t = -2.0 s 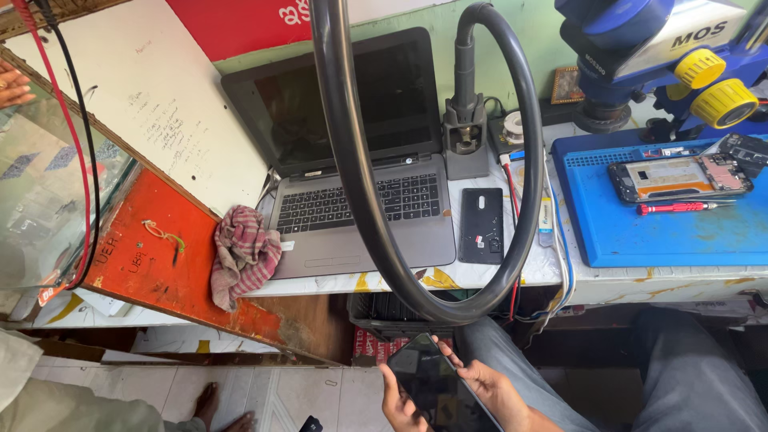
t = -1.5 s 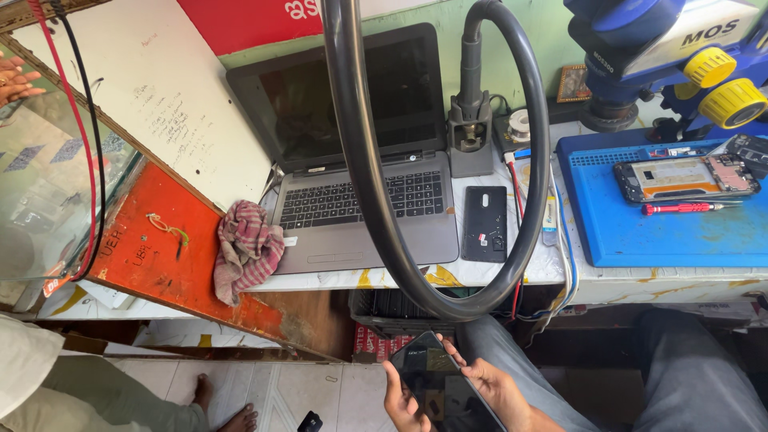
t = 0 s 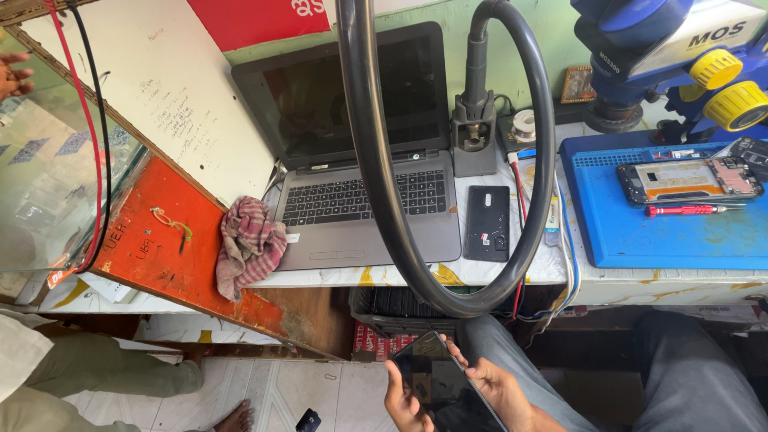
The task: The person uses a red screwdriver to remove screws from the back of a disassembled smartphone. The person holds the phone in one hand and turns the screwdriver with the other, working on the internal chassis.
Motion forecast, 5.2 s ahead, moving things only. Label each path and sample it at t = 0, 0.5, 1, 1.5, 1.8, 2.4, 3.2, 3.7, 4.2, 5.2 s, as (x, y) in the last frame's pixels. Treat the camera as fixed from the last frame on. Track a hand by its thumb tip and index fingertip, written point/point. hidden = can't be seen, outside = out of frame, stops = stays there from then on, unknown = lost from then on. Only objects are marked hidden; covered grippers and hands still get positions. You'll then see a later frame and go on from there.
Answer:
black smartphone with exposed back chassis: (444, 388) (445, 389) (444, 389) (446, 389) (448, 389) (447, 391) (464, 355) (535, 368) (601, 350) (589, 344)
left hand: (400, 392)/(419, 350) (383, 362)/(439, 342) (382, 364)/(437, 343) (386, 375)/(431, 348) (386, 371)/(434, 346) (385, 363)/(440, 341) (405, 345)/(450, 327) (509, 360)/(551, 353) (539, 327)/(597, 297) (534, 319)/(600, 297)
right hand: (472, 369)/(486, 378) (471, 366)/(446, 354) (471, 369)/(443, 356) (473, 370)/(481, 378) (472, 369)/(486, 377) (472, 369)/(445, 358) (493, 363)/(458, 347) (550, 384)/(532, 353) (644, 366)/(636, 347) (621, 297)/(611, 277)

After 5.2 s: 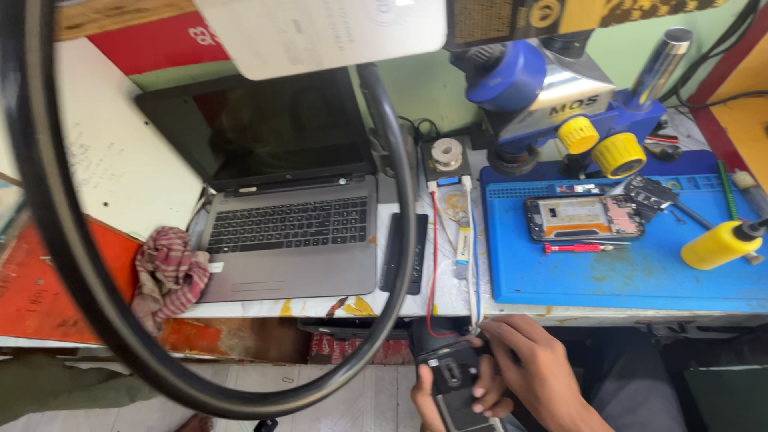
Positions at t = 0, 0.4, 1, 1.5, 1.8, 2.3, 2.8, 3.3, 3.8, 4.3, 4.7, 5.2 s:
black smartphone with exposed back chassis: (461, 391) (367, 401) (364, 404) (367, 390) (395, 370) (493, 382) (521, 382) (530, 388) (556, 382) (565, 380) stops
dark phone back cover: (404, 253) (404, 275) (399, 299) (436, 310) (505, 308) (539, 278) (527, 271) stops
red screwdriver: (575, 247) (575, 247) (575, 247) (575, 247) (575, 247) (575, 247) (575, 247) (567, 241) (638, 261) (628, 265) (622, 268) (624, 272)
left hand: (416, 368)/(474, 345) (321, 377)/(369, 335) (299, 381)/(338, 334) (331, 360)/(367, 317) (372, 363)/(404, 334) (447, 365)/(509, 343) (467, 340)/(543, 338) (481, 337)/(557, 346) (505, 327)/(565, 316) (512, 323)/(571, 311) stops
right hand: (496, 342)/(486, 325) (420, 348)/(406, 312) (415, 357)/(403, 340) (461, 374)/(453, 363) (542, 374)/(533, 356) (617, 317)/(602, 299) (598, 266)/(591, 248) (593, 253)/(592, 239) (613, 284)/(653, 239) (598, 286)/(643, 243) (592, 285)/(637, 253) (594, 287)/(640, 255)

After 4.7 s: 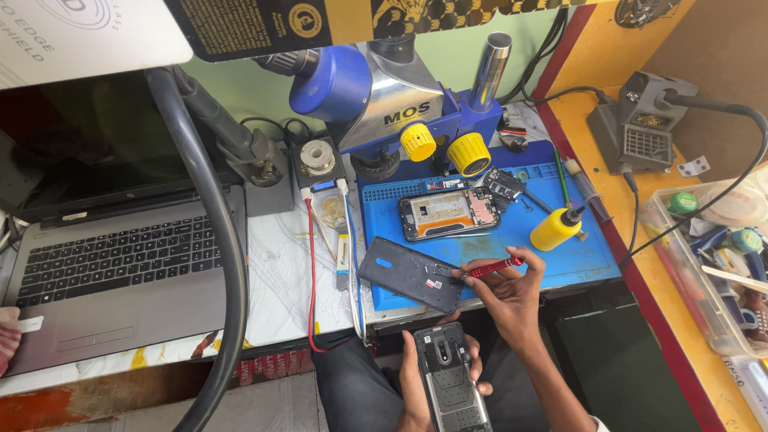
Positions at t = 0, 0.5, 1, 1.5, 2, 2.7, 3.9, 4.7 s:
black smartphone with exposed back chassis: (452, 382) (452, 383) (470, 414) (476, 429) outside outside outside (475, 430)
red screwdriver: (492, 268) (493, 270) (513, 335) (517, 363) (508, 368) (510, 367) (511, 367) (509, 391)
left hand: (401, 332)/(456, 312) (401, 333)/(456, 314) (424, 355)/(484, 359) (423, 367)/(496, 381) (421, 373)/(488, 392) (423, 372)/(489, 382) (425, 370)/(489, 379) (434, 371)/(479, 357)
right hand: (471, 282)/(506, 249) (473, 284)/(509, 251) (497, 345)/(532, 310) (498, 376)/(535, 336) (489, 382)/(524, 339) (490, 380)/(526, 339) (493, 378)/(528, 338) (483, 395)/(532, 366)

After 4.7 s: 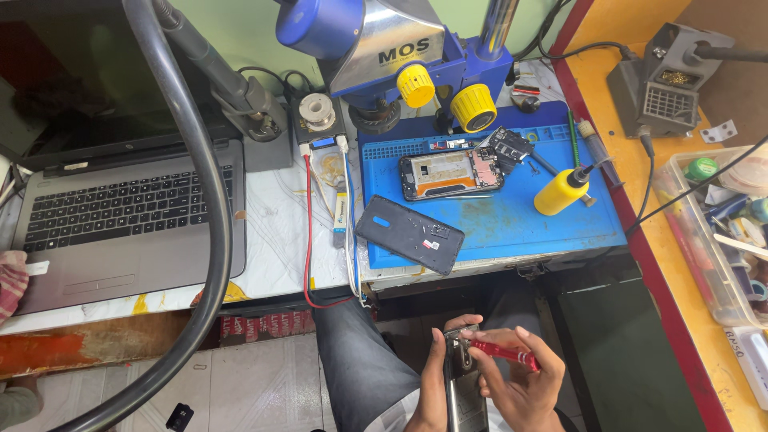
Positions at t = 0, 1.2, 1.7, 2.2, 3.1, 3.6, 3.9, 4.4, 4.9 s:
black smartphone with exposed back chassis: (466, 386) (471, 388) (468, 388) (475, 389) (465, 389) (463, 388) (457, 381) (435, 375) (412, 363)
red screwdriver: (502, 352) (498, 346) (492, 342) (521, 343) (492, 348) (489, 348) (499, 331) (459, 238) (479, 247)
left hand: (429, 330)/(474, 319) (436, 329)/(479, 324) (432, 332)/(477, 329) (444, 333)/(487, 329) (431, 330)/(478, 324) (429, 333)/(473, 327) (418, 328)/(464, 318) (391, 319)/(440, 307) (358, 309)/(417, 288)
right hand: (475, 354)/(526, 326) (478, 348)/(514, 329) (475, 342)/(505, 319) (474, 340)/(490, 322) (475, 352)/(510, 333) (475, 347)/(501, 334) (481, 331)/(520, 320) (445, 241)/(468, 220) (462, 253)/(494, 224)

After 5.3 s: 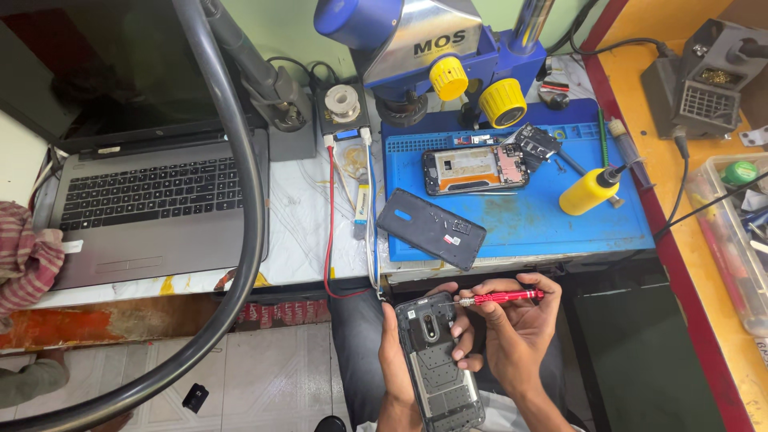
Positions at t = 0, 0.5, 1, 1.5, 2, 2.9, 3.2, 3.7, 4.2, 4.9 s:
black smartphone with exposed back chassis: (439, 364) (440, 367) (441, 370) (439, 371) (439, 373) (435, 399) (438, 421) (446, 430) stops
red screwdriver: (505, 296) (512, 301) (512, 302) (515, 304) (514, 307) (515, 346) (516, 376) (533, 398) (540, 402) (539, 404)
left hand: (382, 303)/(453, 286) (379, 309)/(453, 291) (381, 312)/(455, 295) (379, 313)/(454, 296) (377, 315)/(452, 297) (426, 357)/(422, 326) (442, 376)/(427, 370) (450, 386)/(437, 387) stops
right hand: (488, 306)/(520, 280) (495, 303)/(530, 280) (495, 305)/(530, 282) (496, 305)/(533, 282) (496, 308)/(532, 287) (490, 345)/(537, 328) (491, 377)/(537, 360) (507, 392)/(559, 378) (513, 398)/(566, 384) (509, 398)/(563, 386)

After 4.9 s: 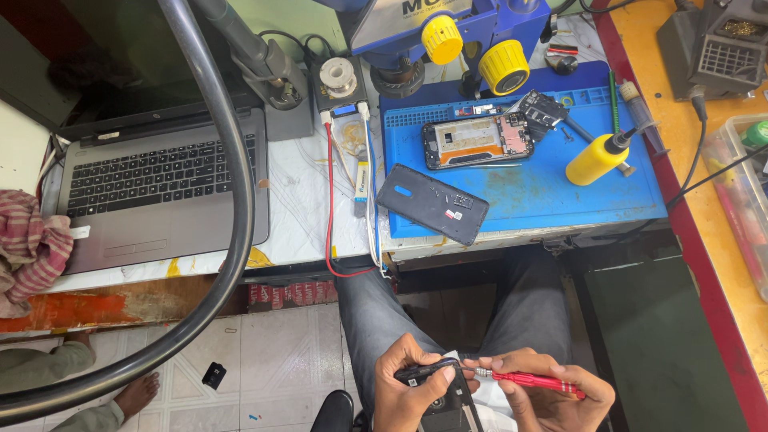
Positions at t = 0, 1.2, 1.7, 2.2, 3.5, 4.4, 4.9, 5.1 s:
red screwdriver: (534, 380) (488, 382) (483, 353) (457, 348) (512, 380) (489, 385) (419, 358) (423, 362)
left hand: (450, 366)/(433, 367) (410, 335)/(428, 347) (393, 327)/(426, 345) (387, 328)/(424, 345) (390, 321)/(426, 337) (394, 314)/(429, 330) (417, 324)/(434, 343) (423, 327)/(436, 345)
right hand: (505, 375)/(558, 362) (468, 397)/(461, 384) (469, 371)/(467, 362) (463, 363)/(464, 354) (492, 388)/(527, 361) (469, 394)/(475, 363) (462, 402)/(446, 378) (467, 400)/(446, 376)

